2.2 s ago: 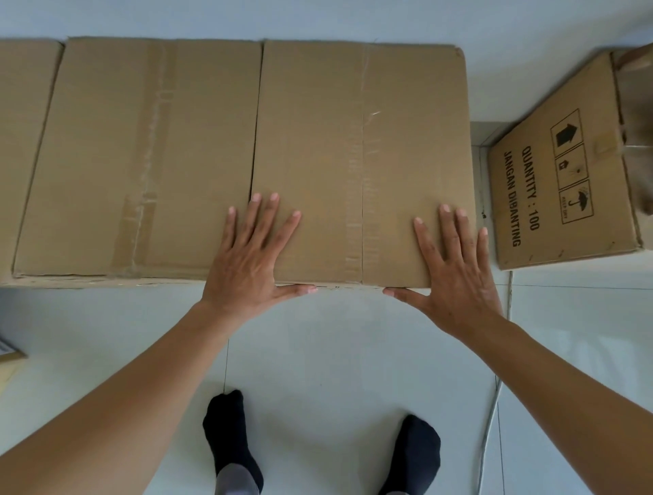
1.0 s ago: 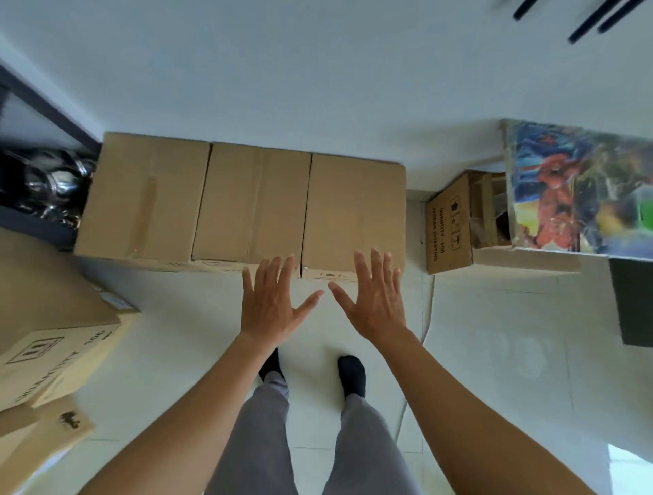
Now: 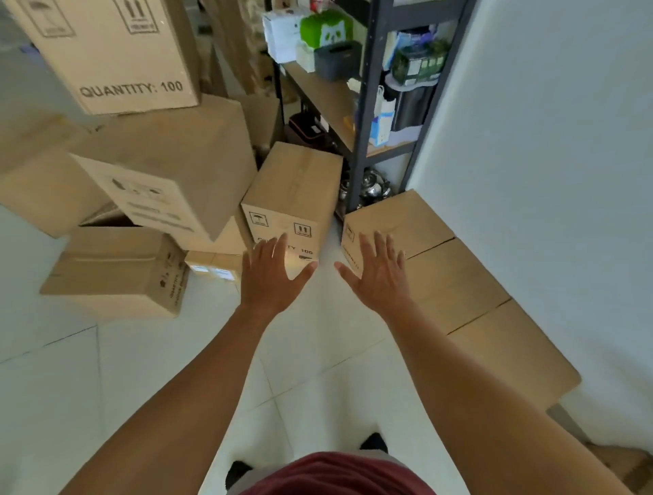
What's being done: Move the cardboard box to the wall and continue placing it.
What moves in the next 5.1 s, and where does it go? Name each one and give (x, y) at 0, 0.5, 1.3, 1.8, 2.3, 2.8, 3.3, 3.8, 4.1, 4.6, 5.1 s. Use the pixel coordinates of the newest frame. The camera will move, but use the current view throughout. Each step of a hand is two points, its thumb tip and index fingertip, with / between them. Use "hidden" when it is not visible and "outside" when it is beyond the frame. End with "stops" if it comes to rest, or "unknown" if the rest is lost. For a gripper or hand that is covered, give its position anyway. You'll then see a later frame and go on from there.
taped cardboard box with pen scribble and torn corner: (46, 173) (46, 173) (46, 173) (46, 173) (46, 173) (46, 173) (51, 173) (55, 183) (55, 183) (8, 194) outside
left hand: (313, 261)/(282, 234) (68, 302)/(32, 281) outside outside outside outside outside outside outside outside outside
right hand: (339, 261)/(365, 231) (89, 286)/(128, 243) outside outside outside outside outside/(31, 158) (3, 151)/(42, 171) (7, 159)/(38, 174) outside outside

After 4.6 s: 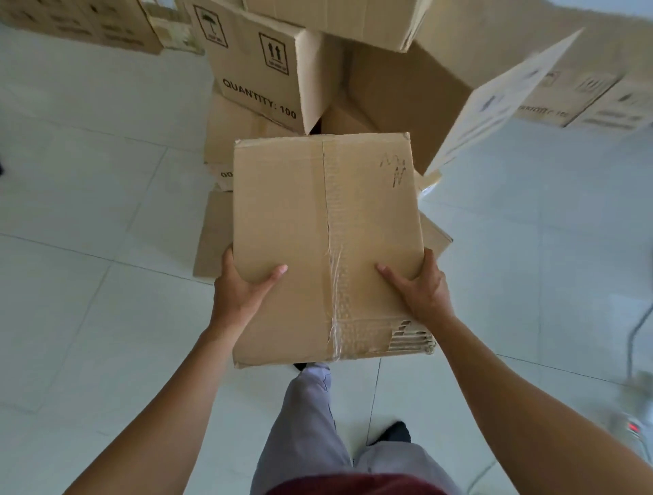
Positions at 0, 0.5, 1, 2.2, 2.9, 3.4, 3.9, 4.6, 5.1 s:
taped cardboard box with pen scribble and torn corner: (331, 248) (497, 289) (645, 282) outside outside (598, 5) (530, 16) (525, 2) outside
left hand: (284, 267)/(241, 243) (531, 349)/(433, 281) outside/(636, 240) outside outside outside outside outside outside
right hand: (379, 263)/(411, 251) outside outside outside outside outside outside outside outside

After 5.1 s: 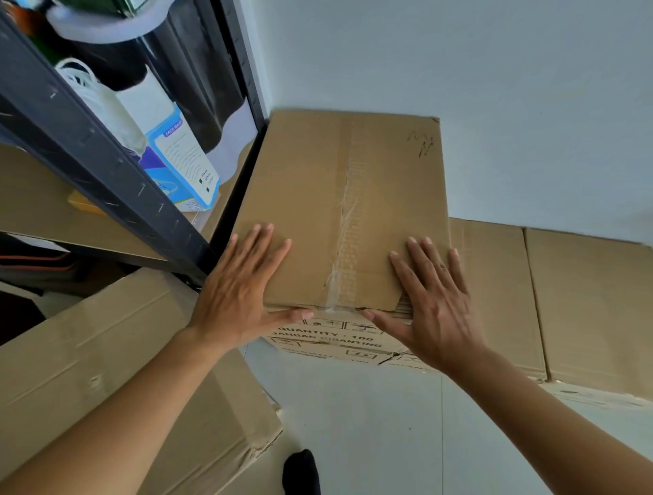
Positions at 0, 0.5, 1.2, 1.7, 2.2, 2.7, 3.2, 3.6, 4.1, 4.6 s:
left hand: (310, 311)/(285, 239) (295, 303)/(276, 230) (324, 494)/(252, 395) unknown
right hand: (366, 306)/(395, 259) (348, 300)/(380, 252) outside/(428, 370) unknown

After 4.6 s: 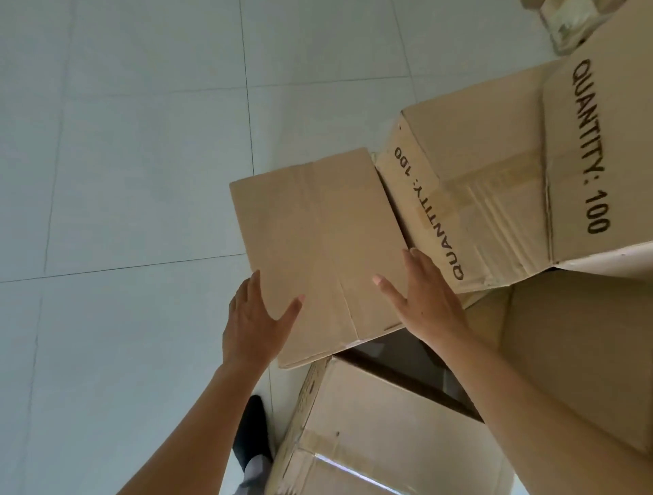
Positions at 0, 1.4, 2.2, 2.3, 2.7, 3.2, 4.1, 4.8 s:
plain taped cardboard box: (321, 255) (299, 252) (205, 393) outside hidden hidden hidden hidden
left hand: (303, 294)/(253, 266) (254, 264)/(220, 256) outside unknown
right hand: (377, 274)/(404, 242) (342, 251)/(370, 232) outside/(547, 430) unknown

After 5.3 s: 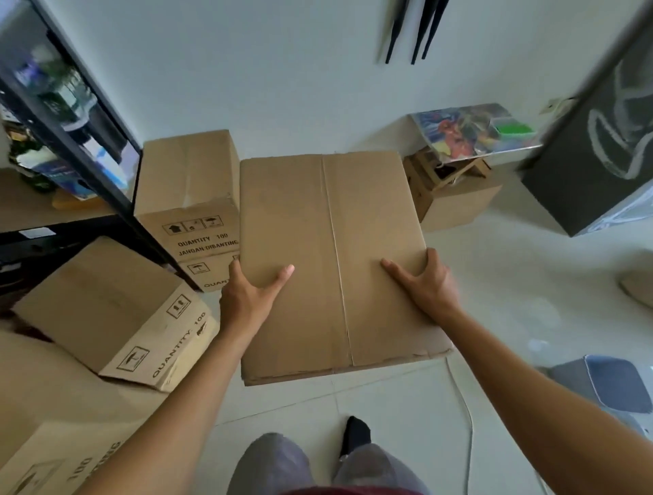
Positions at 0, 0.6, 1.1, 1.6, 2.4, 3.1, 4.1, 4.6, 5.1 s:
plain taped cardboard box: (337, 265) (320, 224) (302, 213) (295, 211) (282, 196) stops
left hand: (290, 266)/(251, 265) (280, 167)/(253, 180) (273, 163)/(251, 168) (269, 170)/(244, 167) (270, 185)/(257, 175) (271, 184)/(254, 175) (261, 200)/(225, 206) (216, 308)/(170, 335) outside
right hand: (384, 261)/(414, 261) (337, 155)/(362, 163) (316, 156)/(334, 160) (309, 160)/(325, 153) (299, 174)/(305, 162) (296, 176)/(302, 165) (273, 182)/(268, 170) (211, 286)/(191, 264) outside

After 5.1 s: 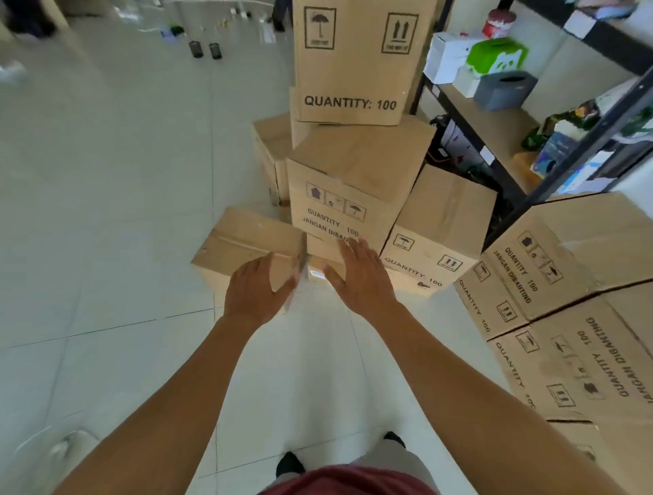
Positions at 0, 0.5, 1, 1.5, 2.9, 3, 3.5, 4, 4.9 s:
cardboard box with shiny tape and small hole: (248, 250) (248, 250) (248, 250) (248, 250) (249, 258) (251, 259) (245, 264) (201, 261) (164, 236)
left hand: (295, 273)/(270, 249) (209, 224)/(190, 211) (127, 186)/(115, 178) (132, 159)/(138, 149) (245, 231)/(266, 217) (246, 231)/(268, 218) (239, 229)/(264, 224) (193, 214)/(229, 205) (144, 163)/(205, 144)
right hand: (325, 263)/(341, 238) (229, 222)/(243, 207) (155, 191)/(174, 182) (149, 170)/(176, 172) (231, 255)/(235, 279) (234, 256)/(236, 281) (224, 259)/(225, 285) (159, 253)/(156, 290) (75, 227)/(69, 289)

